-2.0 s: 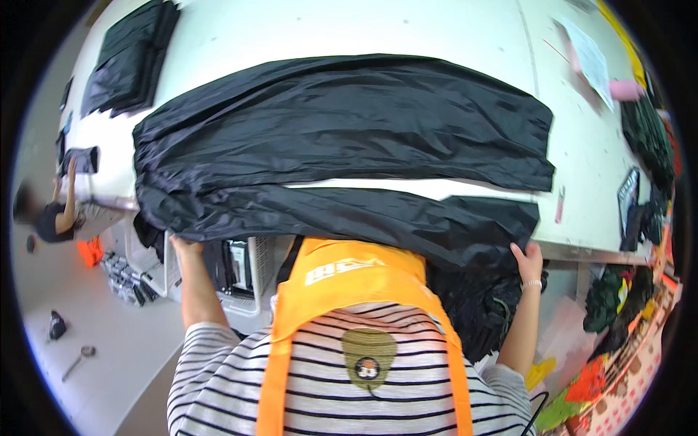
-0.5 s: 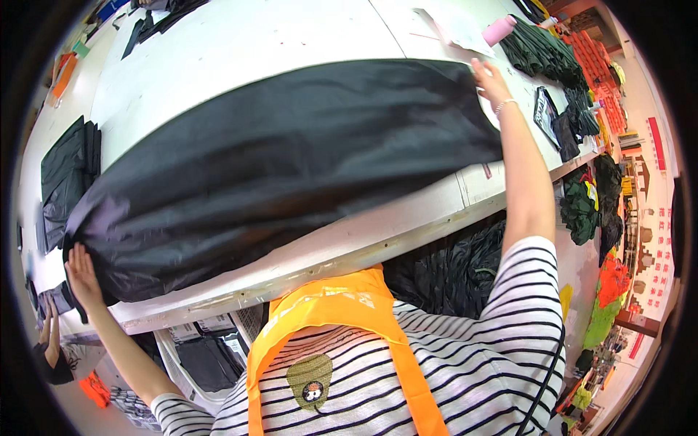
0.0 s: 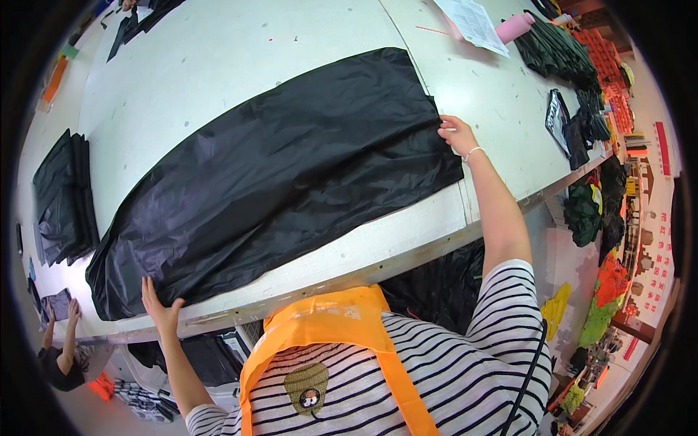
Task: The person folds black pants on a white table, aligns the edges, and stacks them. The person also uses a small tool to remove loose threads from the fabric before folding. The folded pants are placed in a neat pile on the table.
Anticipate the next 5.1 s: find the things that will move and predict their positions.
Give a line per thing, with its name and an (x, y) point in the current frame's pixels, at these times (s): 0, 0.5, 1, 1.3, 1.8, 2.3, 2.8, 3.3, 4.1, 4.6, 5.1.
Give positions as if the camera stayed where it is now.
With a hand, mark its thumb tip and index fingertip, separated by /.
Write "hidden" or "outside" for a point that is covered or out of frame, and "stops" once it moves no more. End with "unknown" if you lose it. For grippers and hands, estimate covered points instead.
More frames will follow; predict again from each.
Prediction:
black pants: (284, 180) (280, 174) (290, 194) (286, 190) (280, 198) (268, 206) (248, 212) (216, 242) (188, 265) (183, 270) (196, 249)
left hand: (176, 296)/(150, 278) (162, 300)/(149, 276) (161, 299)/(148, 276) (161, 296)/(149, 275) (150, 318)/(134, 311) (130, 300)/(117, 285) (174, 320)/(151, 310) (124, 308)/(102, 305) (163, 323)/(155, 311) (102, 295)/(103, 291) (101, 284)/(116, 285)
right hand: (438, 131)/(439, 119) (454, 70)/(456, 73) (448, 166)/(457, 168) (450, 177)/(453, 177) (468, 173)/(476, 181) (462, 166)/(462, 177) (501, 169)/(503, 155) (331, 144)/(330, 127) (151, 243)/(148, 225) (142, 243)/(150, 241) (154, 220)/(155, 207)

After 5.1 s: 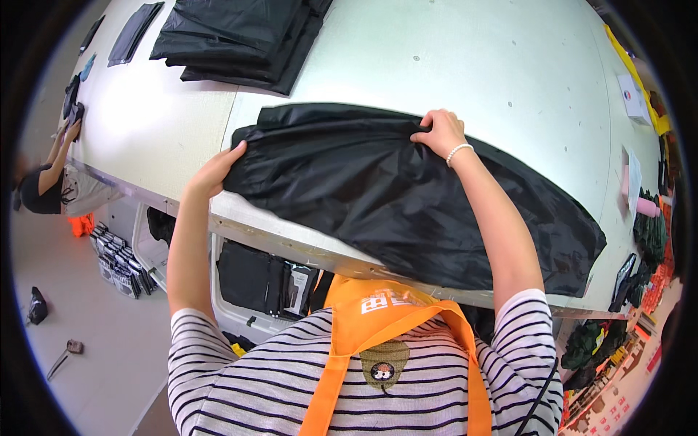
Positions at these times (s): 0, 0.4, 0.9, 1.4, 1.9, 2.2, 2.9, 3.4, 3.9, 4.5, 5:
black pants: (409, 194) (416, 191) (458, 191) (501, 220) (522, 224) (524, 226) (509, 224) (486, 204) (456, 231) (430, 217) (395, 222)
left hand: (242, 141)/(255, 155) (254, 117)/(239, 116) (418, 279)/(425, 237) (502, 280)/(516, 252) (534, 278)/(545, 253) (527, 280)/(539, 256) (442, 263)/(442, 223) (345, 218)/(373, 191) (323, 228)/(317, 223) (335, 204)/(324, 202) (256, 248)/(243, 212)
right hand: (412, 138)/(424, 129) (373, 263)/(369, 229) (422, 131)/(428, 123) (560, 218)/(568, 207) (581, 209)/(586, 208) (589, 229)/(599, 226) (559, 295)/(564, 278) (568, 272)/(570, 252) (568, 270)/(567, 266) (506, 243)/(509, 225) unknown

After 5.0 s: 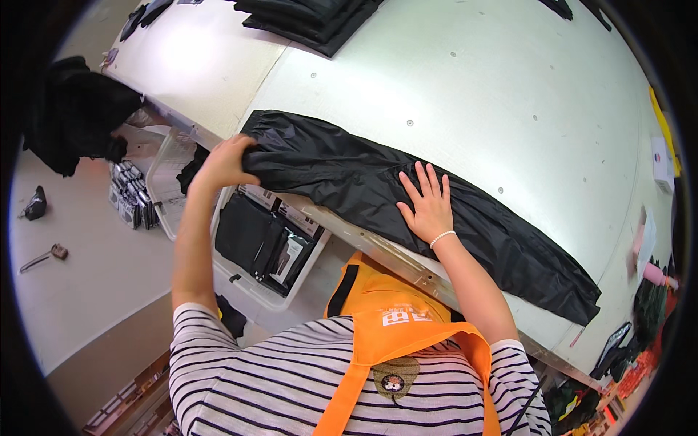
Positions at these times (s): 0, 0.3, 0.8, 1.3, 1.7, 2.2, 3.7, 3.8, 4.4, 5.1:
black pants: (398, 199) (404, 197) (461, 226) (532, 258) (543, 267) (553, 266) (506, 230) (505, 228) (452, 194) (427, 176)
left hand: (258, 179)/(258, 144) (241, 136)/(241, 139) (325, 164)/(324, 141) (374, 192)/(373, 159) (358, 169)/(355, 138) (398, 169)/(402, 140) (537, 267)/(550, 245) (541, 271)/(554, 249) (372, 130)/(363, 133) (322, 90)/(317, 96)

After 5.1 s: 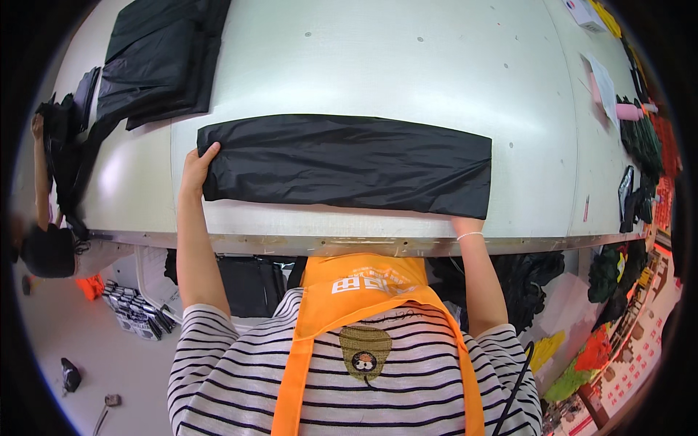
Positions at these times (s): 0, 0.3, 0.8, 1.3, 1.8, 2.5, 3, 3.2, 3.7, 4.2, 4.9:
black pants: (349, 161) (360, 168) (363, 152) (376, 157) (367, 170) (350, 175) (333, 136) (332, 139) (356, 141) (383, 131) (220, 148)
left hand: (220, 143)/(221, 149) (223, 148)/(221, 151) (484, 144)/(475, 131) (476, 140)/(469, 140) (259, 144)/(242, 120) (366, 153)/(356, 128) (332, 196)/(347, 189) (340, 193)/(340, 190) (388, 218)/(378, 201) (344, 124)/(302, 108) (180, 160)/(179, 163)
right hand: (451, 190)/(465, 175) (439, 236)/(436, 227) (472, 221)/(476, 208) (469, 223)/(474, 225) (439, 173)/(448, 144) (454, 167)/(448, 153) (343, 49)/(335, 70) (357, 82)/(364, 71) (425, 149)/(433, 153) (409, 163)/(411, 132) (284, 169)/(286, 125)

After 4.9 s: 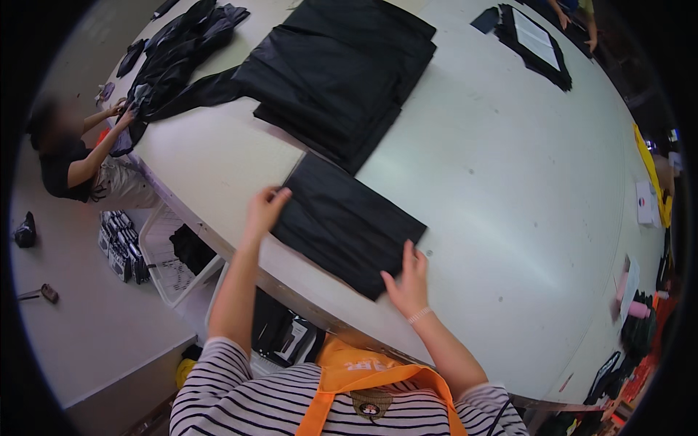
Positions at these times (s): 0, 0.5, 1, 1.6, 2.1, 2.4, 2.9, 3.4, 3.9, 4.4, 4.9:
black pants: (347, 223) (272, 163) (302, 108) (331, 61) (338, 80) stops
black pants: hidden hidden hidden hidden hidden hidden (446, 375) (415, 418) (433, 369) (385, 259) (490, 198)
stack of folded black garments: (338, 76) (338, 76) (348, 38) (373, 8) (405, 12) stops
left hand: (288, 192)/(280, 190) (251, 206)/(223, 200) (305, 128)/(268, 130) (325, 72)/(288, 75) (390, 218)/(384, 188) (452, 355)/(474, 334) (471, 389)/(494, 374) (475, 405)/(499, 390) (526, 433)/(528, 427) (577, 389)/(585, 331) (130, 285)/(125, 240)
right hand: (386, 274)/(412, 241) (302, 202)/(315, 148) (333, 129)/(343, 90) (353, 79)/(368, 48) (465, 368)/(484, 362) (444, 412)/(447, 419) (469, 388)/(472, 387) outside outside (476, 415)/(486, 411) (581, 408)/(596, 394)

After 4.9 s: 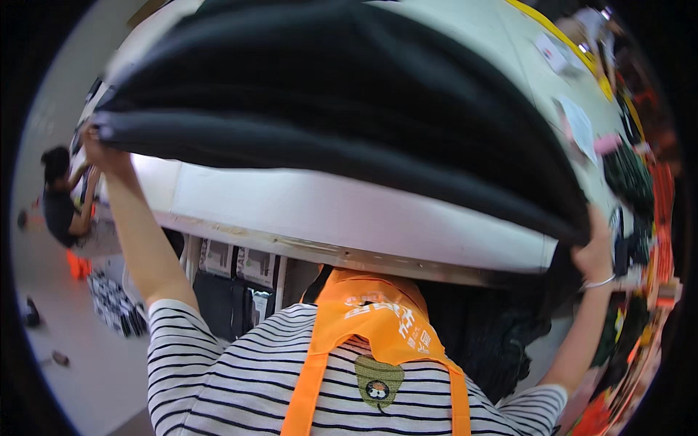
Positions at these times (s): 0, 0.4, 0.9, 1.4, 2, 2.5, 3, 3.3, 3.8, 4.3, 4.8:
black pants: (349, 98) (343, 187) (375, 182) (360, 186) (328, 237) (392, 38) (359, 186) (359, 186) (359, 186) (360, 160) (362, 165)
pink thread snips: (567, 250) (567, 250) (567, 250) (567, 250) (567, 250) (567, 250) (567, 250) (526, 241) (407, 219) (246, 195) (239, 201)
left hand: (95, 124)/(98, 115) (212, 189)/(202, 190) (262, 182)/(262, 176) (198, 179)/(186, 170) (235, 150)/(232, 143) (147, 69)/(144, 64) (208, 222)/(201, 209) (295, 208)/(280, 187) (232, 236)/(225, 235) (230, 203)/(234, 209) (222, 198)/(228, 207)
right hand: (580, 232)/(584, 196) (447, 261)/(450, 222) (457, 248)/(452, 225) (477, 183)/(481, 135) (445, 278)/(450, 244) (592, 127)/(590, 102) (515, 222)/(518, 223) (567, 256)/(570, 253) (560, 160)/(552, 161) (243, 206)/(251, 202) (235, 211)/(234, 207)

